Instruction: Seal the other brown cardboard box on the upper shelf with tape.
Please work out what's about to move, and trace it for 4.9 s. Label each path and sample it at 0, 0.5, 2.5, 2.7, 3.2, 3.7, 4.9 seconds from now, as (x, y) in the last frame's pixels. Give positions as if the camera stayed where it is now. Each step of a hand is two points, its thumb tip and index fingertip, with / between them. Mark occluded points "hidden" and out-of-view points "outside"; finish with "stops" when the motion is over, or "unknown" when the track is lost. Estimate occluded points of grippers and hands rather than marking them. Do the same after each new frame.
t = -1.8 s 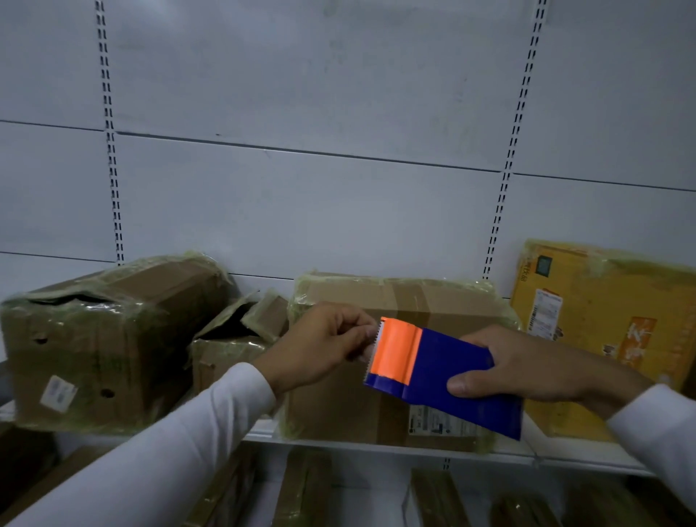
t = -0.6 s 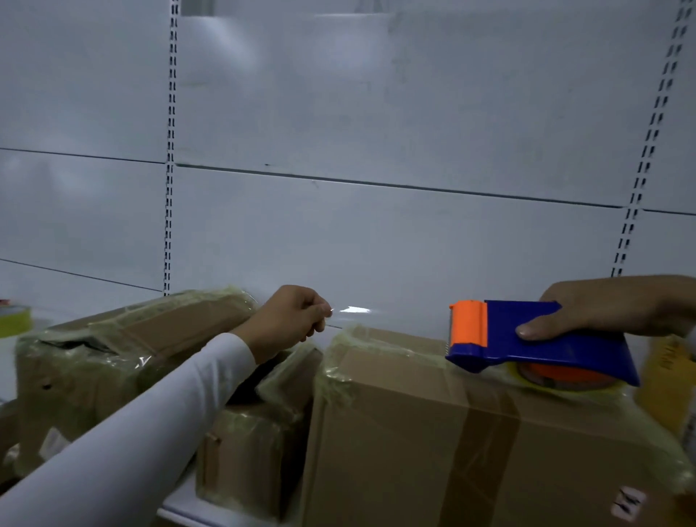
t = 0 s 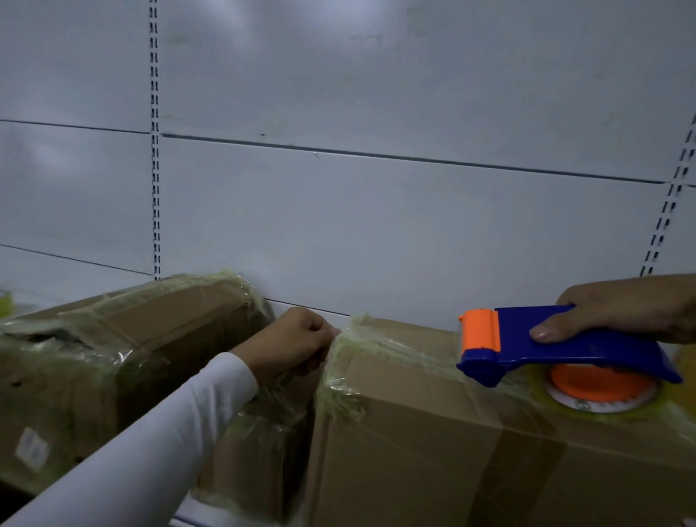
blue and orange tape dispenser: (565, 352) (571, 354) outside outside outside outside outside
large brown cardboard box with shipping labels: (495, 443) (495, 443) (484, 487) (474, 487) (471, 491) (468, 493) outside
left hand: (340, 330)/(328, 352) (356, 323)/(350, 330) (581, 423)/(531, 362) (634, 451)/(565, 389) (615, 450)/(572, 393) (597, 456)/(572, 400) outside/(672, 474)
right hand: (538, 338)/(558, 367) (548, 345)/(557, 368) outside outside outside outside outside

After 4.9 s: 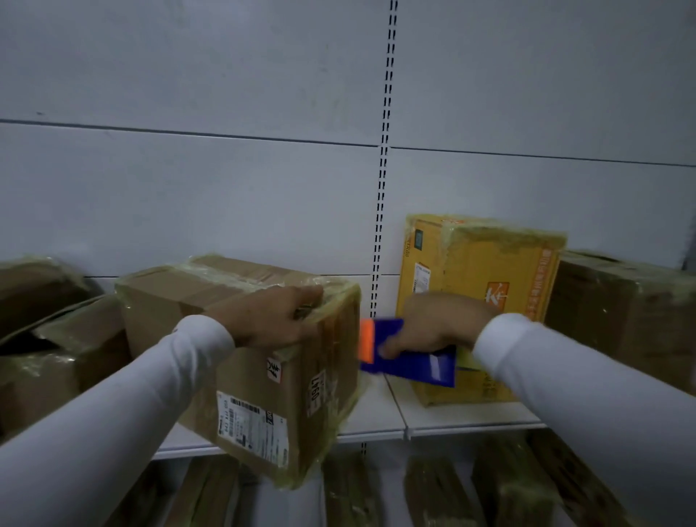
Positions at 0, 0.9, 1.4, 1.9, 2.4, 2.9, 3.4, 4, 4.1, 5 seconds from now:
blue and orange tape dispenser: (407, 353) (384, 376) (350, 361) (291, 359) (342, 320) (337, 320) (341, 321) (339, 324) (358, 318) (409, 334)
large brown cardboard box with shipping labels: (248, 361) (268, 380) (258, 374) (258, 374) (258, 374) (258, 374) (258, 374) (261, 370) (245, 370) (227, 369)
left hand: (323, 326)/(321, 304) (285, 337)/(286, 300) (248, 328)/(266, 296) (200, 335)/(207, 353) (133, 322)/(133, 340) (173, 338)/(166, 340) (202, 337)/(217, 311) (238, 340)/(253, 307) (220, 337)/(240, 308) (271, 335)/(286, 311)
right hand: (383, 356)/(414, 347) (370, 374)/(382, 376) (344, 366)/(347, 354) (282, 366)/(292, 354) (319, 320)/(355, 324) (312, 316)/(342, 319) (318, 317)/(346, 323) (322, 320)/(346, 327) (339, 313)/(370, 320) (394, 336)/(418, 344)

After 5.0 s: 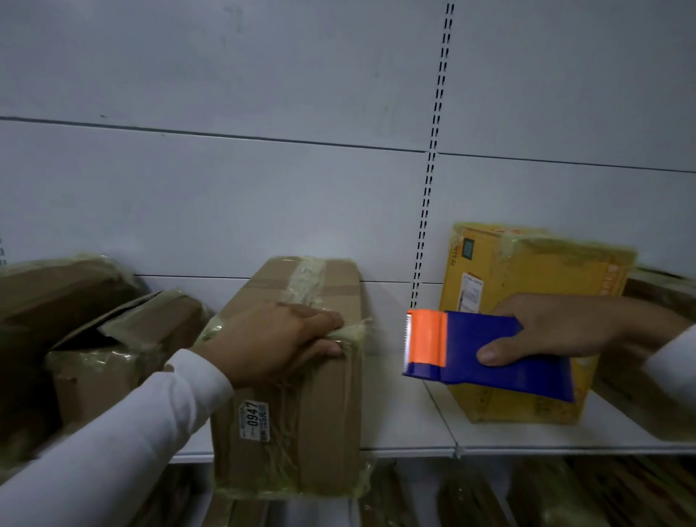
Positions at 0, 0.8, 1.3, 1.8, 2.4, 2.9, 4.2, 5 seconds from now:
blue and orange tape dispenser: (487, 352) (450, 355) (475, 337) (476, 349) (508, 340) (508, 358) (455, 383) (419, 344)
large brown cardboard box with shipping labels: (291, 377) (285, 380) (305, 383) (305, 370) (299, 369) (307, 373) (352, 385) (352, 385)
left hand: (344, 346)/(349, 320) (380, 334)/(343, 298) (309, 355)/(320, 336) (279, 320)/(278, 291) (340, 320)/(339, 303) (283, 314)/(284, 297) (317, 341)/(326, 300) (248, 306)/(261, 325)
right hand: (476, 354)/(492, 362) (421, 352)/(468, 357) (459, 331)/(482, 341) (462, 346)/(472, 350) (495, 333)/(516, 347) (501, 352)/(508, 365) (460, 406)/(444, 380) (414, 353)/(423, 348)

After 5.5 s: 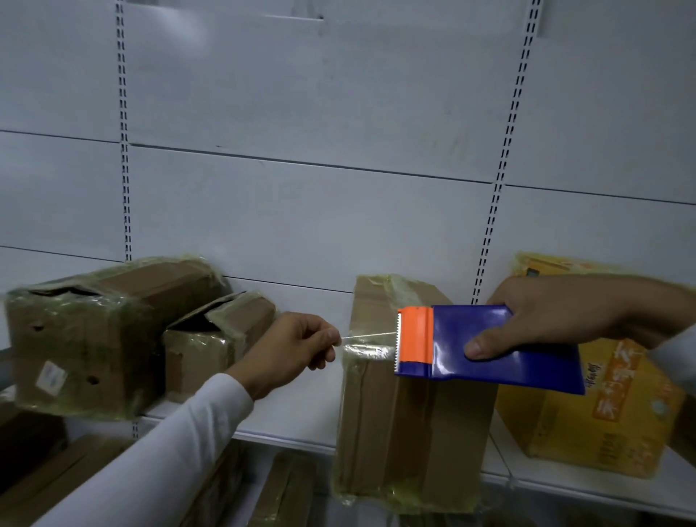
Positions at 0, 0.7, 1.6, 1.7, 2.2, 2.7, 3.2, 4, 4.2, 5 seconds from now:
blue and orange tape dispenser: (487, 347) (482, 352) (503, 358) (500, 359) (567, 359) (555, 372) (618, 390) (581, 433) (563, 396) (582, 351)
large brown cardboard box with shipping labels: (413, 394) (413, 394) (413, 394) (413, 394) (393, 386) (394, 385) (390, 384) (378, 383) (379, 380) (407, 389)
left hand: (333, 331)/(339, 346) (377, 348)/(379, 324) (386, 348)/(397, 322) (383, 350)/(395, 325) (357, 345)/(370, 321) (458, 366)/(449, 320) (446, 373)/(444, 333) (481, 366)/(452, 337) (485, 355)/(467, 335) (453, 386)/(450, 325)
right hand: (466, 344)/(482, 349) (456, 351)/(479, 357) (489, 351)/(499, 361) (485, 353)/(497, 361) (553, 358)/(567, 367) (547, 374)/(550, 384) (599, 386)/(610, 400) (547, 426)/(593, 433) (539, 386)/(582, 402) (579, 349)/(577, 366)

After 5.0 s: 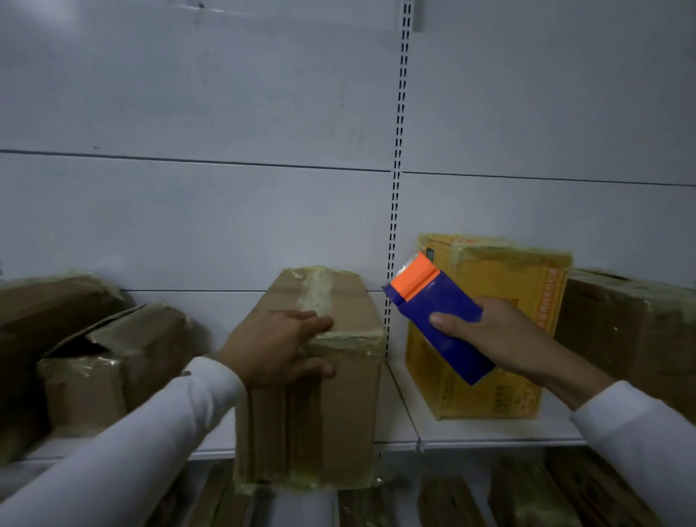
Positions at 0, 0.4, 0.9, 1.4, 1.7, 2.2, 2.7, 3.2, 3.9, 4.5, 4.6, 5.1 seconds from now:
blue and orange tape dispenser: (442, 317) (462, 311) (360, 274) (202, 277) (234, 290) (176, 316) (184, 337) (172, 346) (140, 337) (200, 304) (198, 300) (201, 308)
large brown cardboard box with shipping labels: (311, 378) (377, 373) stops
small brown cardboard box: (114, 367) (114, 367) (114, 367) (111, 378) (119, 375) (160, 385) (185, 388) (175, 382) stops
left hand: (337, 369)/(338, 310) (410, 356)/(395, 313) (284, 341)/(273, 298) (117, 346)/(117, 312) (128, 352)/(127, 320) (111, 380)/(143, 340) (119, 386)/(151, 343) (123, 364)/(153, 331) (117, 314)/(125, 327) (102, 311)/(103, 327) (99, 311)/(98, 326) (106, 326)/(108, 342)
right hand: (434, 317)/(444, 332) (455, 308)/(470, 326) (333, 276)/(368, 296) (182, 280)/(233, 291) (213, 288)/(257, 305) (160, 316)/(191, 327) (165, 333)/(200, 344) (153, 347)/(183, 348) (127, 339)/(153, 336) (176, 303)/(212, 312) (172, 299)/(212, 307) (174, 309)/(209, 312)

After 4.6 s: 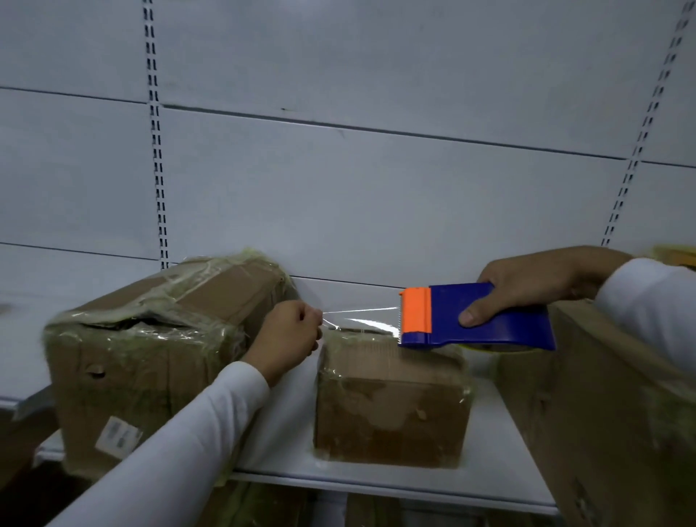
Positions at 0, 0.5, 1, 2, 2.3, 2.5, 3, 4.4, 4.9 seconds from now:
blue and orange tape dispenser: (476, 317) (445, 321) (437, 334) (442, 334) (465, 345) (511, 372) (470, 398) (511, 452) (435, 431)
small brown cardboard box: (393, 399) (393, 399) (393, 399) (388, 407) (390, 415) (387, 413) (361, 404) (366, 407) (349, 385)
left hand: (315, 307)/(321, 327) (306, 322)/(310, 342) (305, 344)/(310, 355) (351, 341)/(354, 343) (352, 345)/(361, 340) (356, 346)/(360, 345) (387, 351)/(392, 343) (380, 352)/(387, 348) (379, 351)/(388, 347)
right hand: (464, 316)/(472, 324) (427, 321)/(438, 323) (413, 333)/(433, 331) (420, 330)/(439, 337) (453, 338)/(469, 350) (487, 360)/(504, 372) (455, 379)/(464, 406) (499, 433)/(496, 460) (426, 417)/(425, 442)

